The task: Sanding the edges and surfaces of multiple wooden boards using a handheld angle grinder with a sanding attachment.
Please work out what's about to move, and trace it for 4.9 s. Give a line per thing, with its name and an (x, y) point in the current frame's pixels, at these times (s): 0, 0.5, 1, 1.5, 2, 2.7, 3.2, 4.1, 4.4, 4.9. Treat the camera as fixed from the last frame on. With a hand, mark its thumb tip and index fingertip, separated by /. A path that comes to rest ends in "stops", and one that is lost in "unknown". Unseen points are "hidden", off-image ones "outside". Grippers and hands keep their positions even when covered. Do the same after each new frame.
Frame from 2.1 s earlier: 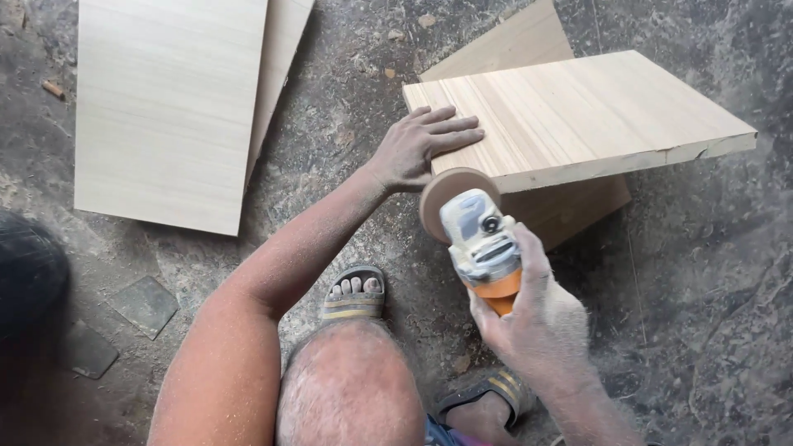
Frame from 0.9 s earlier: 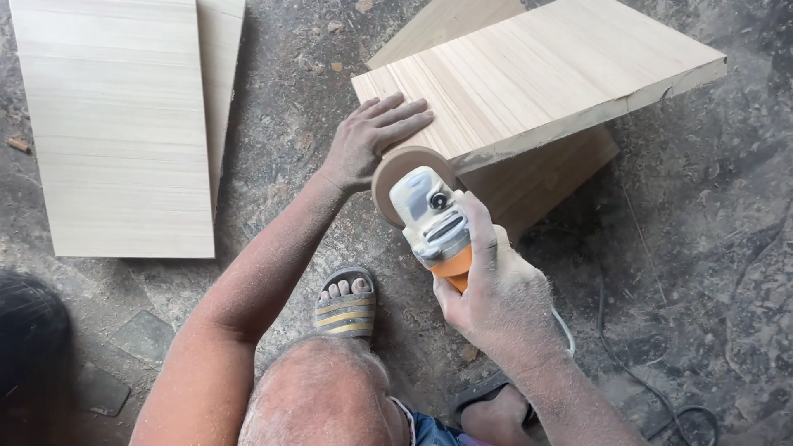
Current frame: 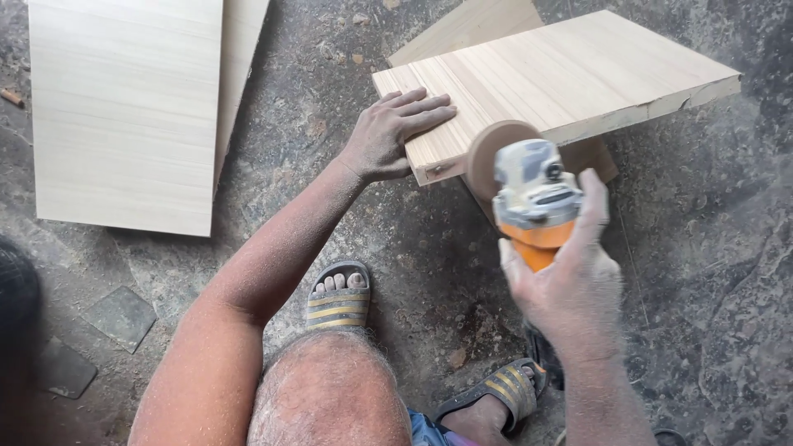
orange angle grinder with sanding disc: (540, 217) (561, 211) (589, 188) (721, 160) (596, 174) (670, 143) (722, 152) (782, 147) (782, 129) outside
light wooden board: (553, 92) (565, 92) (574, 86) (573, 80) (579, 78) (570, 72) (562, 82) (564, 77) (561, 82) (554, 77)
left hand: (450, 154)/(455, 109) (453, 152)/(460, 107) (454, 150)/(463, 102) (456, 138)/(468, 97) (462, 145)/(470, 93) (452, 144)/(461, 92) (444, 133)/(458, 93) (451, 144)/(460, 92) (445, 152)/(457, 92) (449, 150)/(457, 88)
right hand: (513, 252)/(583, 175) (540, 242)/(611, 164) (568, 221)/(653, 139) (678, 194)/outside (590, 209)/(655, 119) (640, 179)/(742, 89) (679, 187)/outside (736, 178)/outside (735, 161)/outside outside

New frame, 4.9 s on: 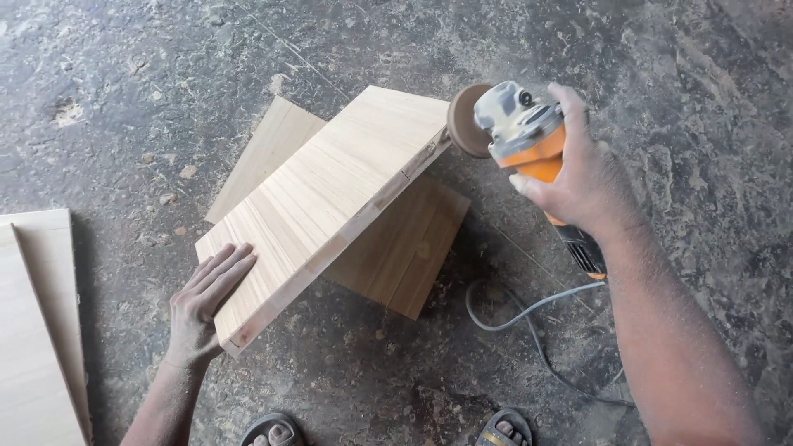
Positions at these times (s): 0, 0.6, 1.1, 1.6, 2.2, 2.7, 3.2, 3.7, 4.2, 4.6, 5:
orange angle grinder with sanding disc: (532, 149) (506, 181) (497, 164) (527, 146) (367, 309) (286, 394) (461, 327) (493, 320) (531, 321) (466, 283) (266, 212)
light wooden board: (332, 204) (329, 210) (329, 208) (323, 210) (332, 206) (324, 205) (325, 231) (315, 231) (312, 230) (299, 231) (301, 221)
left hand: (269, 316)/(253, 258) (262, 312)/(250, 256) (269, 317)/(253, 259) (263, 316)/(249, 263) (268, 319)/(252, 263) (262, 320)/(252, 274) (285, 321)/(286, 290) (244, 335)/(215, 320) (203, 285)/(208, 252) (173, 230)/(181, 222) (301, 308)/(288, 269)
right hand: (526, 183)/(553, 88) (508, 215)/(526, 121) (495, 199)/(518, 105) (523, 184)/(545, 86) (385, 335)/(375, 252) (310, 415)/(274, 339) (446, 349)/(480, 272) (481, 338)/(520, 270) (521, 337)/(523, 291) (466, 311)/(451, 261) (283, 247)/(256, 169)

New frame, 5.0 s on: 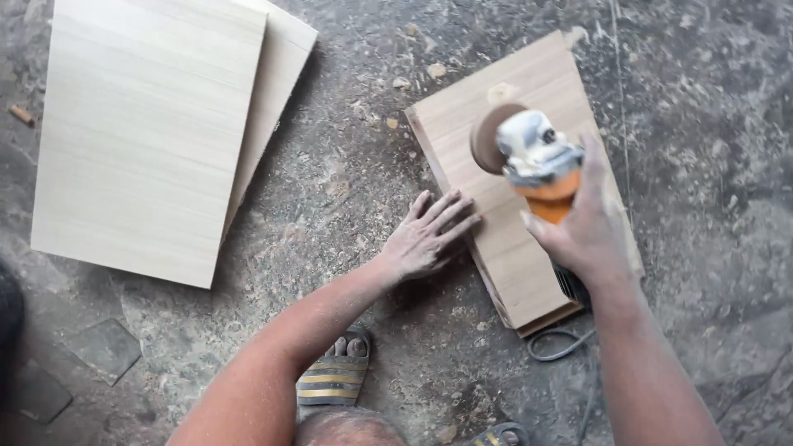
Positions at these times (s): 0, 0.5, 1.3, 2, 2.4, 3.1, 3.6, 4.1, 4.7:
orange angle grinder with sanding disc: (549, 181) (467, 122) (557, 72) (597, 66) (471, 142) (557, 99) (550, 109) (562, 104) (507, 149)
light wooden board: (520, 180) (529, 173) (510, 176) (512, 176) (524, 171) (509, 171) (514, 173) (512, 170) (517, 161)
right hand: (530, 222)/(585, 135) (468, 163)/(495, 75) (550, 114)/(596, 24) (582, 108)/(632, 25) (485, 177)/(497, 99) (555, 136)/(594, 73) (561, 138)/(592, 59) (560, 140)/(598, 64) (510, 183)/(534, 114)

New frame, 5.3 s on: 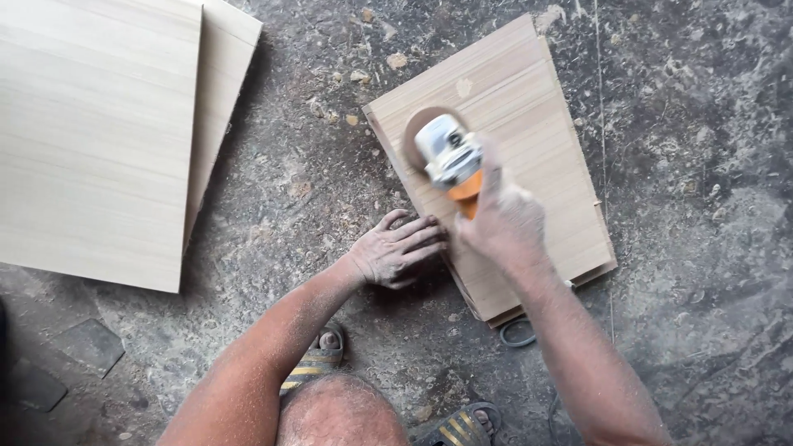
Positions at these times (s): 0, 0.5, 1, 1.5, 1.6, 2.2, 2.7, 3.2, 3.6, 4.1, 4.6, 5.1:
orange angle grinder with sanding disc: (460, 173) (580, 142) (464, 222) (559, 189) (516, 204) (589, 213) (475, 268) (607, 242) (486, 289) (601, 260) (497, 306) (634, 286)
light wooden board: (489, 167) (481, 172) (494, 172) (482, 177) (487, 175) (484, 175) (483, 169) (475, 179) (479, 167) (466, 180) (481, 165) (468, 172)
left hand: (417, 273)/(441, 246) (421, 273)/(443, 242) (374, 101)/(374, 71) (377, 115)/(382, 86) (379, 117)/(380, 84) (383, 131)/(380, 92) (378, 125)/(372, 89) (378, 127)/(372, 87) (370, 114)/(369, 78) (370, 118)/(368, 78) (371, 98)/(362, 81) (370, 95)/(367, 69)
right hand: (466, 212)/(487, 146) (569, 182)/(613, 106) (475, 243)/(490, 187) (553, 224)/(597, 160) (517, 237)/(552, 178) (583, 246)/(626, 187) (482, 289)/(504, 239) (593, 275)/(645, 221) (497, 314)/(517, 265) (595, 293)/(639, 243) (510, 327)/(530, 282) (619, 320)/(674, 274)

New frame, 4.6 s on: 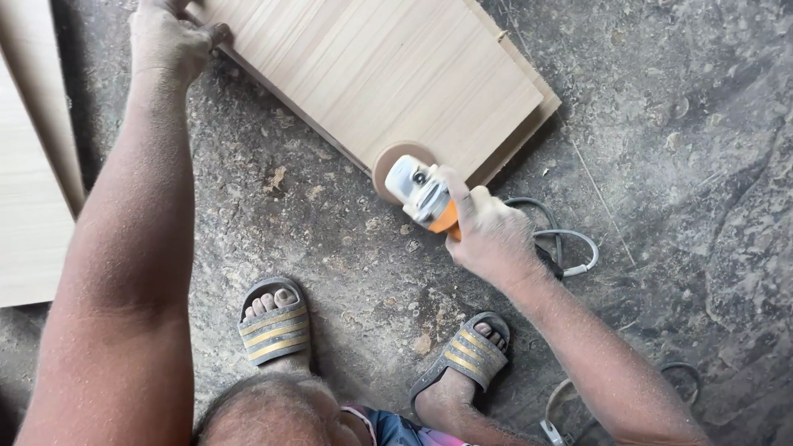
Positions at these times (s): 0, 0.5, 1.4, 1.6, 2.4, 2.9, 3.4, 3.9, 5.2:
orange angle grinder with sanding disc: (435, 206) (580, 128) (494, 207) (410, 96) outside outside (723, 69) outside (390, 326)
light wooden board: (372, 59) (366, 74) (381, 29) (381, 29) (376, 42) (379, 47) (372, 49) (404, 168) (435, 151)
left hand: (223, 29)/(207, 13) (224, 27)/outside (245, 13)/outside (348, 153)/(352, 115) (354, 169)/(356, 125) (355, 173)/(352, 124) (273, 48)/outside (287, 258)/(270, 204) (310, 244)/(316, 172)
right hand: (461, 226)/(455, 164) (579, 175)/(616, 91) (475, 247)/(525, 146) (394, 158)/(429, 20) (270, 26)/outside outside (670, 109)/outside (755, 286)/(787, 254) (408, 367)/(406, 265)

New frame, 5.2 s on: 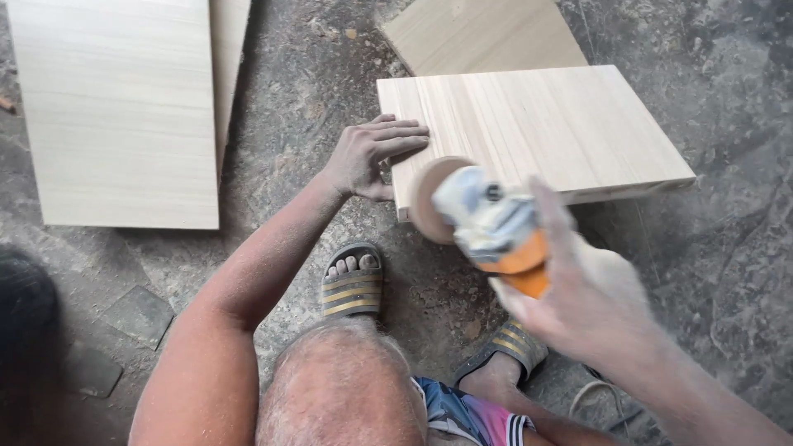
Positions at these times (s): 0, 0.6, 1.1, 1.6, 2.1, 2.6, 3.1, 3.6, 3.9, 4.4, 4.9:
orange angle grinder with sanding disc: (506, 243) (580, 234) outside outside (789, 239) (791, 274) (751, 234) (443, 178) (333, 180) (482, 151) (689, 129)
light wooden board: (527, 139) (528, 142) (530, 142) (496, 125) (475, 79) (470, 82) (465, 97) (455, 180) (460, 177) (447, 186) (453, 183)
left hand: (413, 199)/(428, 143) (408, 184)/(428, 140) (408, 180)/(427, 135) (377, 143)/(406, 114) (390, 84)/(376, 5) (487, 103)/(529, 4) (383, 46)/(339, 18) (355, 203)/(347, 171) (354, 208)/(351, 185) (354, 207)/(348, 178) (353, 207)/(345, 185)
right hand: (508, 287)/(537, 184) (589, 272)/(622, 183) (769, 275)/outside outside (758, 262)/outside (754, 294)/outside (712, 265)/outside (443, 229)/(475, 106) (359, 222)/(349, 114) (489, 194)/(521, 94) (667, 170)/(759, 76)

